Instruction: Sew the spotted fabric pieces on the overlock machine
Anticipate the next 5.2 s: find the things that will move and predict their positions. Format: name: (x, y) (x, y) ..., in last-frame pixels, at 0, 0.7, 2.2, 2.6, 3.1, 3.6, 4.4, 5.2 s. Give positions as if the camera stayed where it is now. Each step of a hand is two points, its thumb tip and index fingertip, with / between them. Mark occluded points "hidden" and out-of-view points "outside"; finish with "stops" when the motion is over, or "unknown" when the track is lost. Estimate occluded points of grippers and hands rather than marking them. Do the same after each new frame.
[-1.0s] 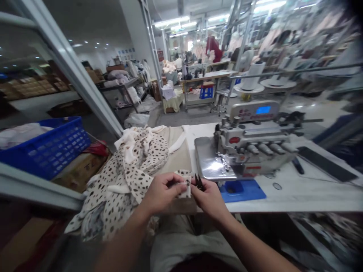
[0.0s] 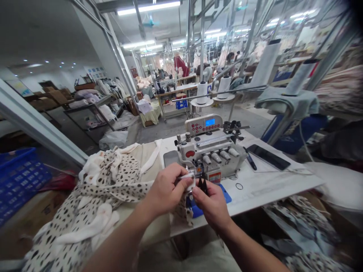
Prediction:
cream fabric strip with black spots: (186, 201) (184, 209) (157, 196) (158, 197) (159, 197) (156, 194) (146, 198) (198, 203)
black thread snips: (202, 186) (199, 194) hidden hidden hidden hidden (199, 205) (223, 202)
left hand: (189, 179)/(188, 181) (185, 184)/(184, 185) (194, 198)/(197, 191) (193, 198)/(196, 190) (192, 197)/(195, 184) (190, 196)/(189, 182) (176, 185)/(177, 175) (184, 200)/(189, 196)
right hand: (192, 188)/(188, 189) (190, 192)/(190, 204) (203, 184)/(209, 192) (202, 181)/(208, 190) (200, 181)/(203, 188) (211, 189)/(206, 196) (192, 205)/(190, 200) (208, 201)/(213, 203)

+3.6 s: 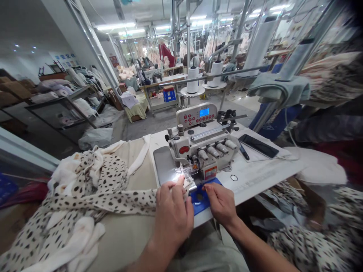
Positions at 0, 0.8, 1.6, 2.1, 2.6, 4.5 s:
cream fabric strip with black spots: (146, 202) (135, 207) (196, 204) (164, 220) (172, 216) (155, 188)
black thread snips: hidden (197, 206) (222, 199) (233, 190) (214, 212) (191, 202)
left hand: (186, 197)/(185, 182) (170, 187)/(170, 175) (180, 203)/(185, 198) (206, 201)/(212, 197) (148, 198)/(156, 196) (181, 207)/(178, 189)
right hand: (209, 187)/(203, 194) (189, 207)/(187, 202) (207, 201)/(211, 201) (221, 189)/(224, 189) (204, 213)/(205, 212) (175, 216)/(173, 188)

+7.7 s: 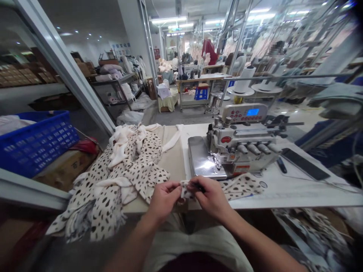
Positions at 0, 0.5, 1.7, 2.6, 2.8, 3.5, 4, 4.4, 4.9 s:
cream fabric strip with black spots: (224, 188) (191, 192) (201, 193) (200, 191) (199, 191) (198, 194) (199, 195) (206, 192) (218, 190)
black thread snips: (199, 187) (209, 199) (227, 178) (224, 181) (223, 183) (223, 184) (226, 184) (229, 184) (235, 181)
left hand: (185, 187)/(186, 188) (176, 184)/(174, 185) (213, 177)/(211, 169) (214, 173)/(209, 173) (213, 174)/(208, 174) (212, 175)/(207, 176) (212, 175)/(206, 175) (218, 176)/(214, 173) (221, 172)/(223, 175)
right hand: (191, 187)/(190, 189) (206, 193)/(201, 184) (215, 176)/(215, 181) (211, 179)/(219, 186) (212, 180)/(215, 186) (210, 182)/(216, 188) (213, 181)/(219, 188) (217, 182)/(221, 189) (223, 174)/(223, 183)

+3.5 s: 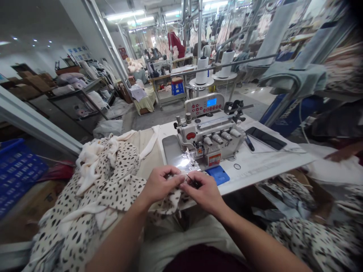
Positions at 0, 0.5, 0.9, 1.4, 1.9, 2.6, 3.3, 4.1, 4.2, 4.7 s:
cream fabric strip with black spots: (172, 201) (173, 201) (178, 196) (192, 189) (200, 182) (198, 185) (198, 183) (194, 185) (193, 186) (175, 182)
black thread snips: (194, 183) (196, 182) (200, 181) (207, 174) (211, 171) hidden hidden hidden hidden (195, 186)
left hand: (183, 177)/(180, 178) (183, 177)/(179, 177) (188, 176)/(185, 174) (192, 170)/(195, 172) (194, 178)/(198, 171) (193, 179)/(198, 173) (193, 179)/(195, 166) (189, 165)/(183, 156) (184, 160)/(181, 154) (172, 175)/(167, 169)
right hand: (182, 184)/(188, 188) (184, 183)/(191, 188) (188, 183)/(193, 188) (194, 171)/(198, 180) (212, 164)/(209, 179) (203, 166)/(208, 174) (200, 161)/(205, 169) (220, 174)/(214, 171) (219, 174)/(214, 171) (190, 187)/(186, 188)

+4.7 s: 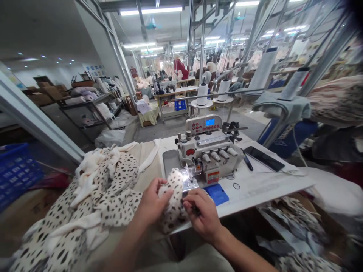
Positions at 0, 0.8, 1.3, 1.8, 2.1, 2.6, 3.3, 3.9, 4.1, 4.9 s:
cream fabric strip with black spots: (173, 198) (199, 212) (179, 196) (185, 198) (185, 217) (185, 208) (183, 204) (188, 208) (192, 211) (188, 181)
black thread snips: (193, 204) (221, 194) (217, 210) (233, 253) (204, 203) (205, 202) (197, 201) (199, 202) (203, 200) (207, 196)
left hand: (171, 190)/(166, 184) (196, 198)/(194, 195) (154, 153)/(152, 148) (176, 168)/(175, 164) (184, 208)/(190, 198) (169, 182)/(178, 181) (175, 187)/(176, 189) (183, 194)/(187, 190) (189, 201)/(196, 192) (196, 200)/(200, 191)
right hand: (188, 204)/(184, 205) (209, 193)/(210, 196) (205, 212)/(206, 216) (222, 246)/(225, 252) (197, 205)/(195, 201) (195, 213)/(193, 207) (188, 210)/(187, 207) (190, 209)/(188, 205) (192, 201)/(189, 201) (198, 194)/(194, 198)

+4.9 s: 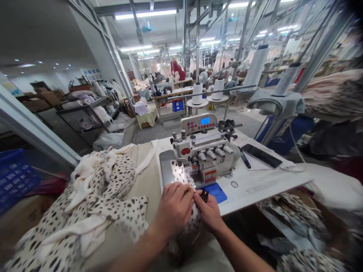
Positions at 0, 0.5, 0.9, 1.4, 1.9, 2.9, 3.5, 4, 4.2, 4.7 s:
cream fabric strip with black spots: (184, 181) (182, 177) (182, 177) (180, 175) (189, 189) (186, 185) (188, 194) (188, 198) (191, 199) (190, 196)
left hand: (192, 201)/(196, 191) (193, 201)/(197, 192) (194, 200)/(199, 193) (192, 201)/(197, 192) (186, 192)/(190, 186) (187, 219)/(186, 208) (178, 233)/(174, 226) outside (185, 234)/(180, 213) (190, 239)/(197, 226)
right hand: (195, 194)/(191, 199) (195, 193)/(191, 198) (195, 193)/(192, 198) (195, 193)/(191, 199) (191, 196)/(189, 197) (191, 200)/(191, 200) (196, 197)/(197, 194) (194, 198)/(197, 197) (197, 199)/(200, 196) (191, 200)/(192, 199)

